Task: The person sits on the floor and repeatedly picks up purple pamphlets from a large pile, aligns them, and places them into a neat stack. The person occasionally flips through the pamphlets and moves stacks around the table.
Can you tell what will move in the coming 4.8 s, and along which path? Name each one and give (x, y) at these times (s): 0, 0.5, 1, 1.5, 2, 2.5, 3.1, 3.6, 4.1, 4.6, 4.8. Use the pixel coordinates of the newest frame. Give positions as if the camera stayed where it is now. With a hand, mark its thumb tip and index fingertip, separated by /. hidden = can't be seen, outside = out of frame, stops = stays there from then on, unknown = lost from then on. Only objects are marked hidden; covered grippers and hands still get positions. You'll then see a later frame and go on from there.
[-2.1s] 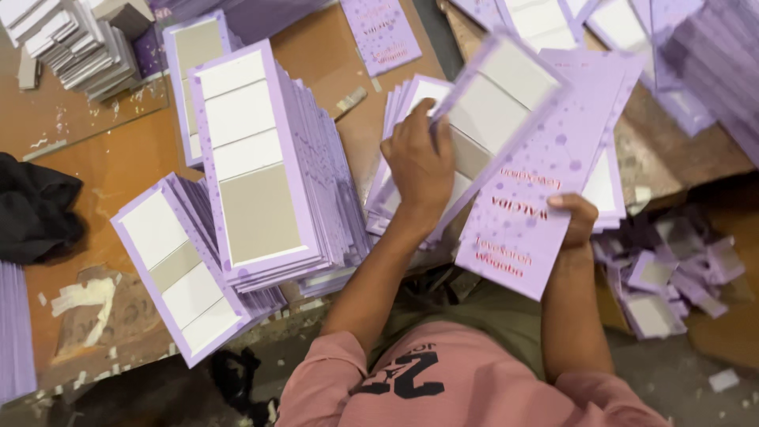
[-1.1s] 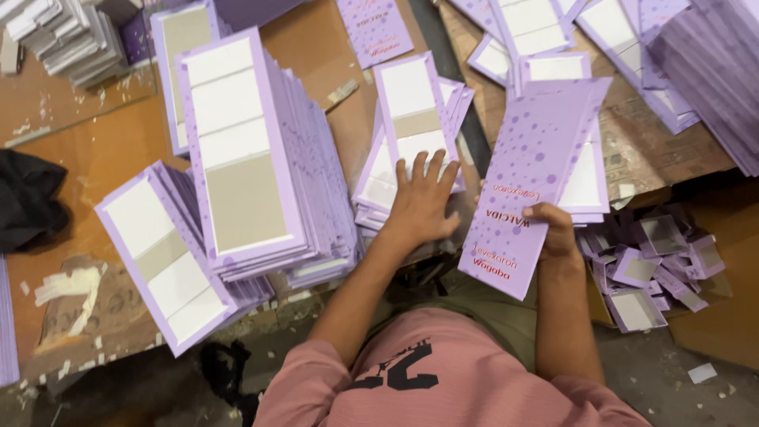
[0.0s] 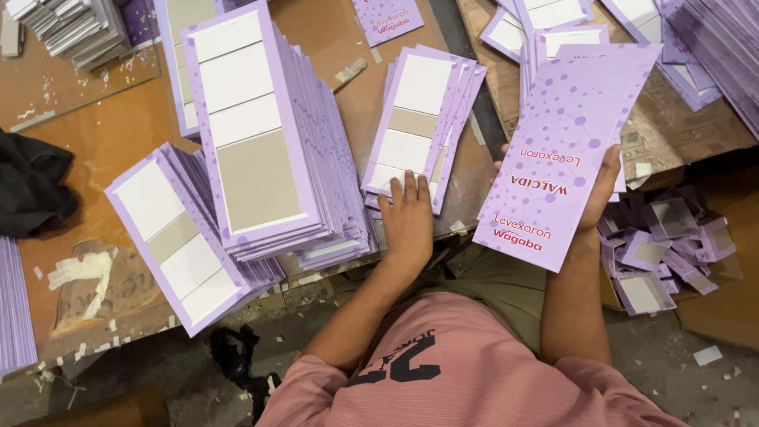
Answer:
purple pamphlet with white and grey panels: hidden hidden hidden hidden hidden hidden (554, 132) (440, 119) (432, 135) stops
purple pamphlet with white and grey panels: hidden hidden hidden hidden hidden hidden (576, 173) (607, 174) (564, 165) (535, 164) (537, 148)
handful of purple printed pamphlets: (563, 154) (578, 139) (574, 141) (562, 148) (562, 151) (570, 139) (596, 168) (611, 167) (593, 166) (558, 165) (566, 167)
left hand: (419, 207)/(420, 175) (533, 233)/(519, 168) (530, 226)/(507, 164) (514, 223)/(503, 171) (508, 232)/(516, 176) (503, 229)/(520, 178) (450, 159)/(449, 132) (406, 120)/(385, 99) (498, 179)/(494, 159) (456, 127)/(486, 115) (480, 126)/(481, 117)
right hand: (622, 145)/(541, 119) (592, 163)/(544, 137) (565, 172)/(563, 128) (536, 189)/(553, 134) (533, 203)/(554, 135) (517, 215)/(561, 143) (579, 197)/(547, 152) (628, 191)/(563, 130) (584, 185)/(564, 144) (577, 189)/(573, 156) (578, 187)/(577, 156)

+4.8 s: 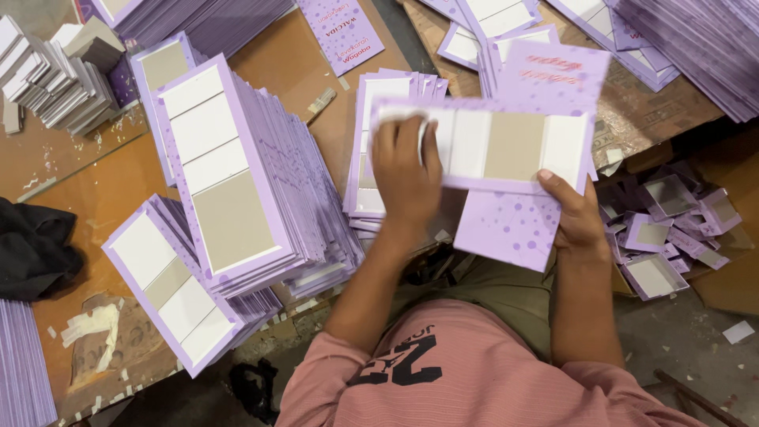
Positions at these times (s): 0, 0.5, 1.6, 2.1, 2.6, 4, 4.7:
purple pamphlet with white and grey panels: (480, 145) (453, 95) (346, 73) (346, 73) (346, 73) (346, 73) (354, 69)
handful of purple printed pamphlets: (531, 157) (535, 138) (477, 114) (412, 127) (527, 180) (393, 138) (396, 140)
left hand: (432, 131)/(433, 122) (411, 129)/(417, 122) (480, 216)/(429, 153) (415, 182)/(416, 167) (409, 189)/(410, 177) (425, 228)/(427, 228) (428, 220)/(429, 218)
right hand: (543, 174)/(541, 144) (509, 192)/(524, 144) (483, 177)/(477, 143) (463, 187)/(471, 154) (623, 143)/(641, 123) (406, 136)/(419, 112) (367, 48)/(380, 29)

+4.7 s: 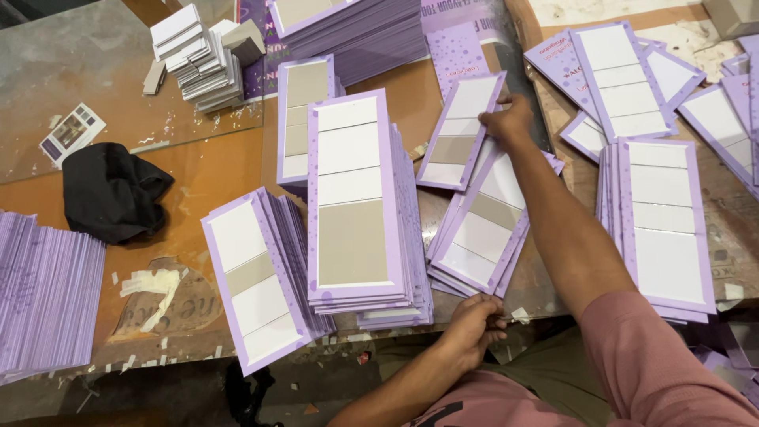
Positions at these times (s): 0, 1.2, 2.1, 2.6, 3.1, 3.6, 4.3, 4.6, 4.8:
purple pamphlet with white and grey panels: (461, 130) (505, 233) hidden hidden hidden hidden hidden hidden hidden
small stack of purple pamphlets: (490, 221) (496, 228) (519, 222) (556, 217) (555, 240) (553, 246) (601, 270) (564, 241) (548, 211)
left hand: (498, 306)/(500, 305) (492, 211)/(447, 203) (512, 225)/(478, 224) (541, 256)/(510, 221) (552, 273)/(523, 238) (548, 281)/(522, 246) (600, 299)/(563, 242) (564, 274)/(534, 231) (548, 260)/(522, 227)
right hand: (483, 117)/(500, 105) (507, 233)/(521, 231) (522, 223)/(530, 205) (555, 247)/(590, 211) (556, 265)/(568, 246) (547, 273)/(552, 261) (628, 312)/(654, 229) (574, 265)/(578, 237) (555, 250)/(558, 233)

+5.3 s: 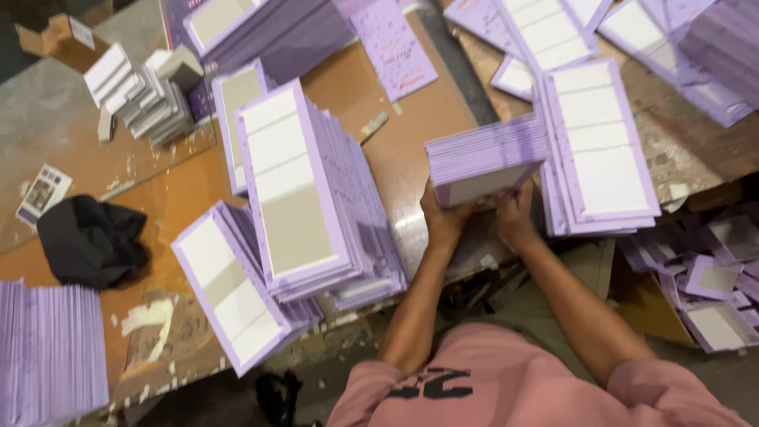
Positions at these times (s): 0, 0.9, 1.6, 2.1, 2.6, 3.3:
small stack of purple pamphlets: (484, 166) (169, 305) (180, 283) (185, 279) (178, 286) (178, 286)
stack of purple pamphlets with white panels: (596, 145) (596, 145) (596, 145) (596, 145) (558, 138) (541, 152)
left hand: (483, 188)/(457, 171) (155, 341)/(199, 310) (170, 292)/(177, 307) (176, 289)/(180, 303) (444, 293)/(435, 286) (542, 199)/(511, 186)
right hand: (500, 187)/(501, 173) (344, 297)/(323, 244) (387, 265)/(378, 237) (391, 268)/(383, 247) (568, 182)/(602, 169) (558, 180)/(569, 186)

